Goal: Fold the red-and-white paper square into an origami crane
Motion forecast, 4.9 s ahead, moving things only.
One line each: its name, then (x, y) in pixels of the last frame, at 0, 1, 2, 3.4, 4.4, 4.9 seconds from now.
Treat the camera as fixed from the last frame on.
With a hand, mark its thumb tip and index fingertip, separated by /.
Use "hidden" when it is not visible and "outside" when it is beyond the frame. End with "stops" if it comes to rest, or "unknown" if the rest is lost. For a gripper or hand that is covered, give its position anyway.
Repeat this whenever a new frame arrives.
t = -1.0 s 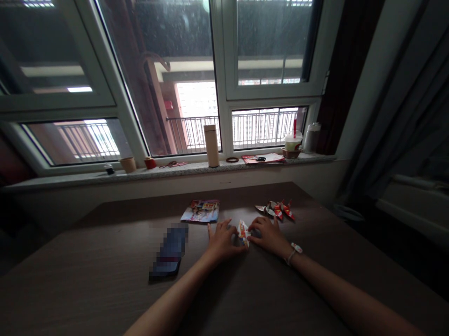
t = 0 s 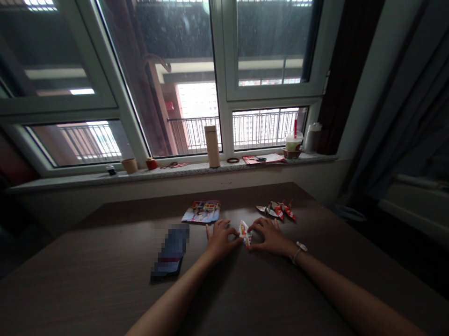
red-and-white folded origami paper: (245, 233) (245, 234) (250, 221) (245, 235) stops
left hand: (241, 241)/(239, 237) (237, 234)/(237, 234) (237, 230)/(234, 230) (240, 237)/(241, 230) stops
right hand: (249, 250)/(248, 233) (250, 234)/(249, 229) (258, 224)/(258, 225) (250, 237)/(247, 233) stops

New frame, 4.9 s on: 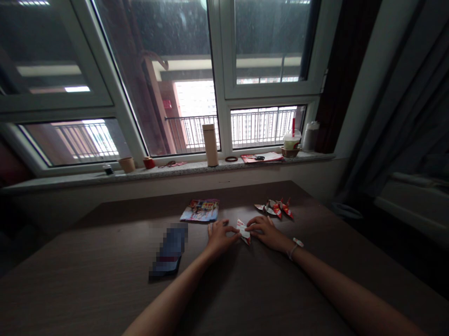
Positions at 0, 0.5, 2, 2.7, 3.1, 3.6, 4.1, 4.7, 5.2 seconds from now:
right hand: (250, 233)/(245, 232) (248, 230)/(247, 233) (249, 229)/(246, 229) (248, 229)/(244, 232) (248, 229)/(244, 232) (247, 231)/(243, 232) (246, 227)/(245, 231) stops

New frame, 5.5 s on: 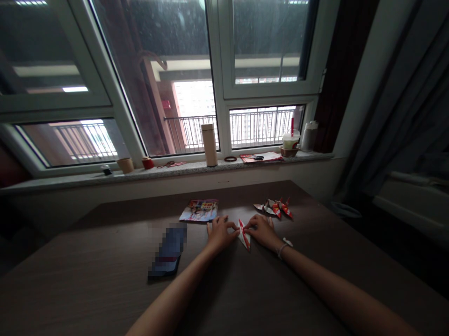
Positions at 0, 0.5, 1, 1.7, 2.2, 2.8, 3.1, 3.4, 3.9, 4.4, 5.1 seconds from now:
left hand: (239, 232)/(236, 230) (238, 233)/(237, 231) (238, 234)/(236, 232) (243, 240)/(237, 231) (241, 239)/(238, 231) (244, 243)/(241, 233) (248, 248)/(240, 233) (245, 245)/(240, 232) (238, 237)/(239, 235) stops

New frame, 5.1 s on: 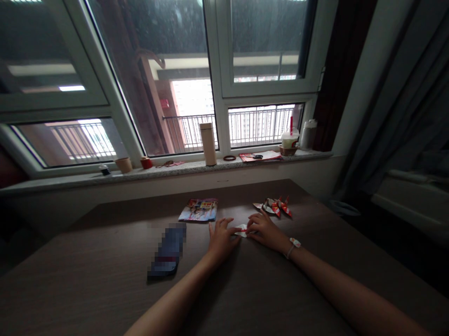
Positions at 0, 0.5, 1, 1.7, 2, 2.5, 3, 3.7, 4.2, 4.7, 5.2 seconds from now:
right hand: (248, 235)/(247, 235) (249, 234)/(246, 234) (247, 235)/(246, 235) (246, 231)/(246, 232) stops

